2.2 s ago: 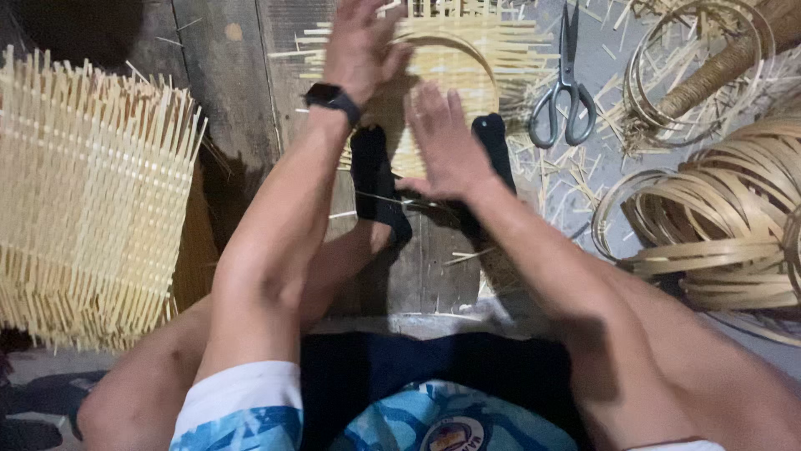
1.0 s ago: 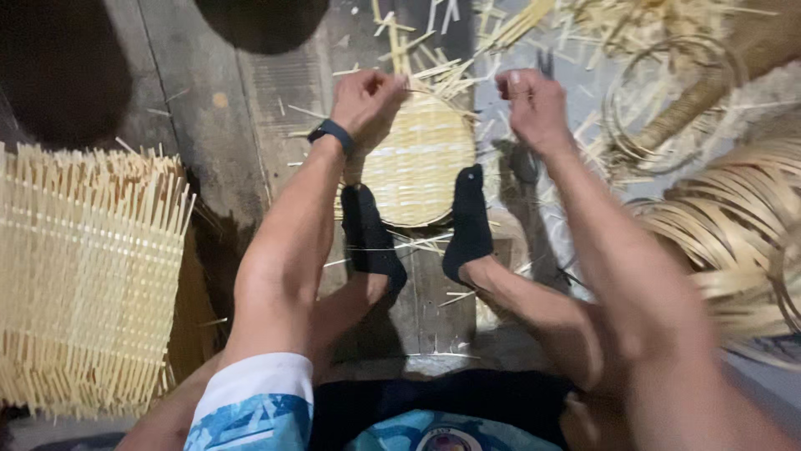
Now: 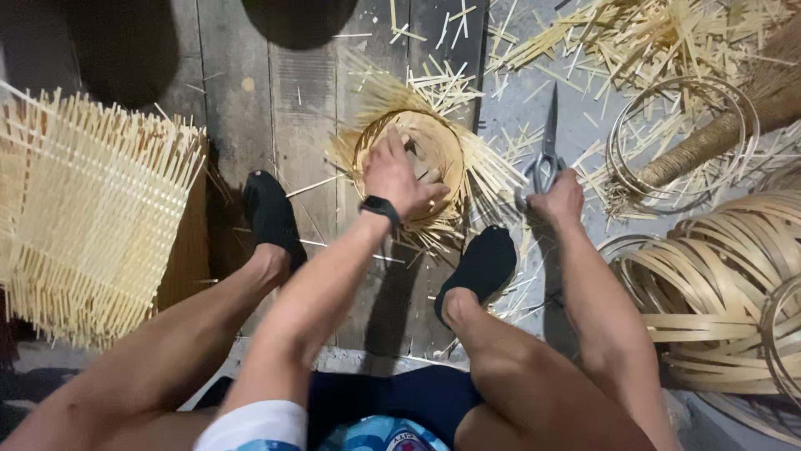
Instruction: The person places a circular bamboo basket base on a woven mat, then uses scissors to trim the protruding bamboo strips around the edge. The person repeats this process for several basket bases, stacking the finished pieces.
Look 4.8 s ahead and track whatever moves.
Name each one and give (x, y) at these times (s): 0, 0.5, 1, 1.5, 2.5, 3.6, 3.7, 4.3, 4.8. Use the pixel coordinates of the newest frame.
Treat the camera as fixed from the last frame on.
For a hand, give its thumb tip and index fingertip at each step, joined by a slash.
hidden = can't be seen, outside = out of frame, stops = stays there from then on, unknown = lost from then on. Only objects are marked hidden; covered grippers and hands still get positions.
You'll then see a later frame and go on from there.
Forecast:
metal scissors: (547, 157) (536, 178) (509, 183) (490, 174) (489, 157) (502, 169) (499, 165) (491, 160) (493, 152)
round wooden mold with handle: (413, 158) (414, 167) (410, 160) (417, 159) (424, 173) (421, 171) (420, 172) (419, 175) (414, 171)
round woven bamboo basket base: (413, 160) (414, 170) (410, 162) (417, 161) (421, 175) (418, 173) (417, 174) (416, 176) (412, 170)
left hand: (443, 185)/(393, 120) (432, 207)/(420, 134) (420, 199)/(418, 142) (441, 192)/(416, 134) (414, 214)/(445, 163) (444, 195)/(404, 144) (446, 198)/(408, 145) (433, 209)/(409, 135) (436, 209)/(414, 141)
right hand: (536, 193)/(561, 176) (524, 193)/(540, 200) (489, 196)/(497, 219) (504, 198)/(525, 200) (503, 175)/(524, 153) (513, 181)/(529, 174) (508, 171)/(528, 159) (508, 180)/(515, 162) (515, 150)/(508, 143)

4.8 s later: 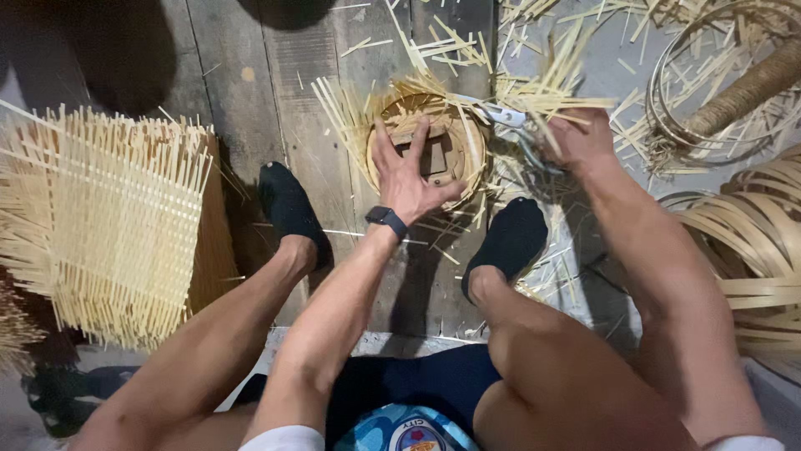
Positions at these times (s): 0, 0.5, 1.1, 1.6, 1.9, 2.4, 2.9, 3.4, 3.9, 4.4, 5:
metal scissors: (513, 120) (509, 116) (505, 129) (516, 129) (509, 135) (520, 123) (509, 121) (530, 112) (596, 74) stops
round wooden mold with handle: (428, 150) (432, 157) (431, 155) (431, 160) (429, 165) (427, 162) (432, 165) (432, 171) (450, 181) (444, 176) (440, 151)
round woven bamboo basket base: (425, 150) (432, 157) (431, 155) (431, 161) (428, 166) (426, 163) (431, 166) (432, 172) (451, 179) (444, 175) (439, 155)
left hand: (455, 188)/(425, 119) (441, 200)/(457, 139) (475, 169)/(430, 125) (461, 196)/(449, 137) (449, 210)/(454, 143) (437, 202)/(420, 130) (444, 220)/(420, 138) (423, 216)/(444, 146) (454, 132)/(449, 121) (390, 150)/(384, 167) (399, 187)/(407, 182)
right hand: (537, 116)/(530, 108) (524, 139)/(554, 108) (525, 147)/(545, 125) (537, 140)/(548, 129) (531, 131)/(529, 124) (534, 143)/(541, 125) (532, 139)/(543, 126) (541, 138)/(554, 112) (494, 165)/(502, 160) (498, 179)/(503, 175) (487, 183)/(485, 192)

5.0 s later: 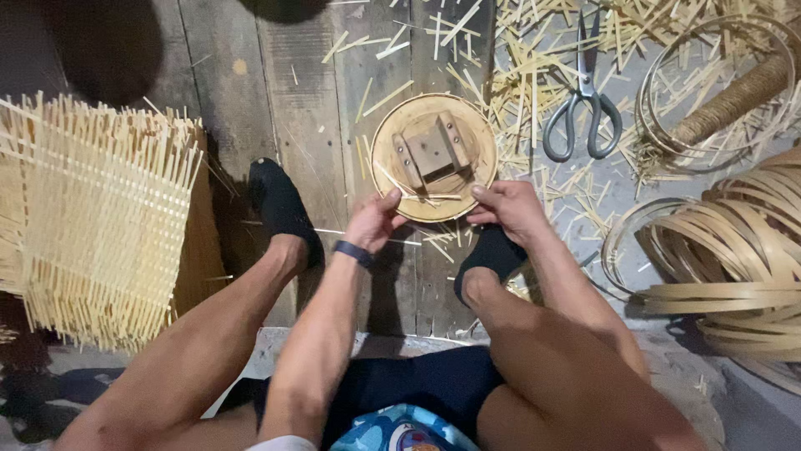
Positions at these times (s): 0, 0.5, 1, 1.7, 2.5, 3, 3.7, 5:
round wooden mold with handle: (433, 154) (444, 148) (465, 160) (563, 146) (560, 127) (491, 103) (424, 110) hidden
round woven bamboo basket base: (433, 158) (433, 126) (413, 136) (400, 110) outside outside hidden hidden
square woven bamboo mat: (103, 220) (103, 220) (103, 220) (103, 220) (103, 220) (103, 220) (98, 179) (422, 128)
left hand: (392, 189)/(400, 185) (394, 182)/(391, 165) (370, 118)/(383, 135) (406, 187)/(418, 159) outside (401, 47)/(396, 45) (195, 198)/(139, 168) (436, 130)/(457, 99)
right hand: (481, 187)/(478, 197) (460, 187)/(499, 143) (463, 192)/(492, 137) (533, 157)/(586, 118) (532, 153)/(588, 104) (550, 106)/(525, 85) (486, 145)/(480, 153) (509, 139)/(516, 131)

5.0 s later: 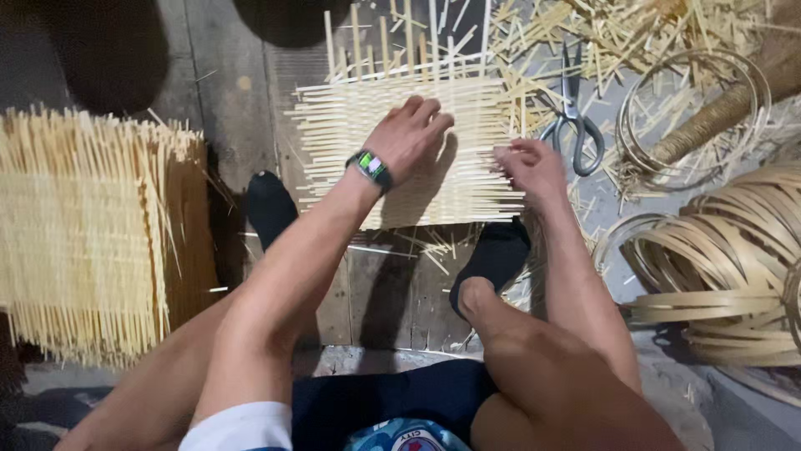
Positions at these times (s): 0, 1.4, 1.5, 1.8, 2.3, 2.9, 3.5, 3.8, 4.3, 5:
square woven bamboo mat: (413, 148) (405, 151) (405, 148) (406, 153) (397, 147) (406, 148) (395, 138) (394, 137) (401, 159) (401, 159)
thin bamboo hoop: (692, 118) (692, 118) (692, 118) (692, 118) (692, 118) (692, 118) (684, 109) (675, 109) (528, 99) (455, 139)
left hand: (426, 150)/(446, 120) (453, 114)/(489, 102) (450, 110)/(490, 96) (407, 146)/(433, 78) (368, 178)/(341, 157) (375, 179)/(360, 148) (395, 213)/(408, 168) (397, 212)/(409, 164) (392, 95)/(439, 73) (313, 102)/(325, 130)
right hand: (497, 158)/(503, 151) (458, 202)/(480, 182) (458, 202)/(479, 180) (470, 173)/(534, 144) (455, 154)/(459, 139) (460, 154)/(464, 140) (618, 124)/(625, 120) (675, 147)/(674, 145) (589, 195)/(587, 170) (554, 75)/(562, 126)

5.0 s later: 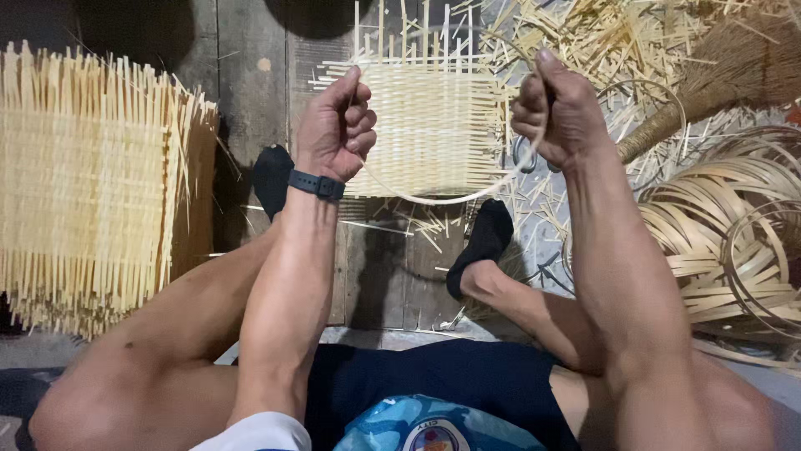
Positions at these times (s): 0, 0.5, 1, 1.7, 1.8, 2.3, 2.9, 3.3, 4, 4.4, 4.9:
metal scissors: (526, 148) (526, 148) (526, 148) (526, 148) (526, 148) (526, 148) (526, 148) (526, 148) (526, 148) (529, 153) (547, 184)
square woven bamboo mat: (423, 125) (423, 125) (423, 125) (423, 125) (423, 125) (422, 123) (413, 119) (421, 137) (439, 135) (427, 131) (432, 133)
thin bamboo hoop: (444, 138) (410, 132) (416, 132) (416, 141) (416, 141) (420, 120) (413, 97) (425, 123) (455, 127) (444, 115) (450, 115)
left hand: (349, 70)/(356, 96) (349, 132)/(344, 123) (353, 142)/(349, 133) (353, 150)/(347, 138) (353, 151)/(345, 138) (407, 88)/(407, 80) (406, 80)/(405, 88) (395, 80)/(398, 87) (389, 189)/(407, 169) (434, 184)/(399, 114) (428, 178)/(431, 120)
right hand: (545, 52)/(550, 93) (464, 130)/(468, 120) (468, 136)/(470, 128) (466, 141)/(471, 136) (466, 144)/(472, 137) (379, 203)/(382, 161) (425, 85)/(424, 86) (469, 71)/(454, 79) (525, 173)/(535, 165) (516, 186)/(528, 176) (521, 206)/(529, 214)

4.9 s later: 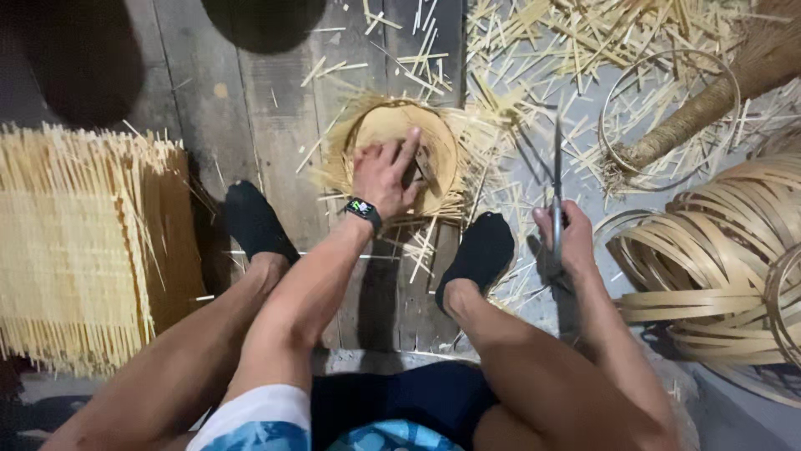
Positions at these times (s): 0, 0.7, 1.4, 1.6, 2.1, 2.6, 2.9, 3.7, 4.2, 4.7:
metal scissors: (556, 200) (504, 174) (492, 153) (497, 153) (501, 152) (492, 165) (490, 164) (481, 149) (480, 144) (489, 149)
round wooden mold with handle: (403, 158) (400, 157) (413, 172) (411, 176) (410, 168) (411, 170) stops
square woven bamboo mat: (400, 160) (398, 157) (410, 172) (409, 176) (405, 165) (407, 167) (407, 167) (401, 166) (410, 173) (409, 172)
thin bamboo hoop: (400, 160) (397, 157) (413, 172) stops
left hand: (420, 187)/(416, 124) (420, 186)/(370, 126) (417, 207)/(406, 131) (412, 210)/(416, 134) (434, 198)/(400, 141) (428, 200)/(409, 141) (426, 204)/(416, 146) (449, 185)/(411, 137) (438, 213)/(438, 153) (437, 213)/(431, 155)
right hand: (533, 211)/(544, 218) (487, 187)/(505, 202) (505, 164)/(524, 157) (504, 165)/(526, 148) (502, 172)/(533, 144) (494, 183)/(526, 158) (491, 187)/(520, 166) (495, 165)/(517, 145) (508, 162)/(518, 151) (505, 167)/(522, 153)

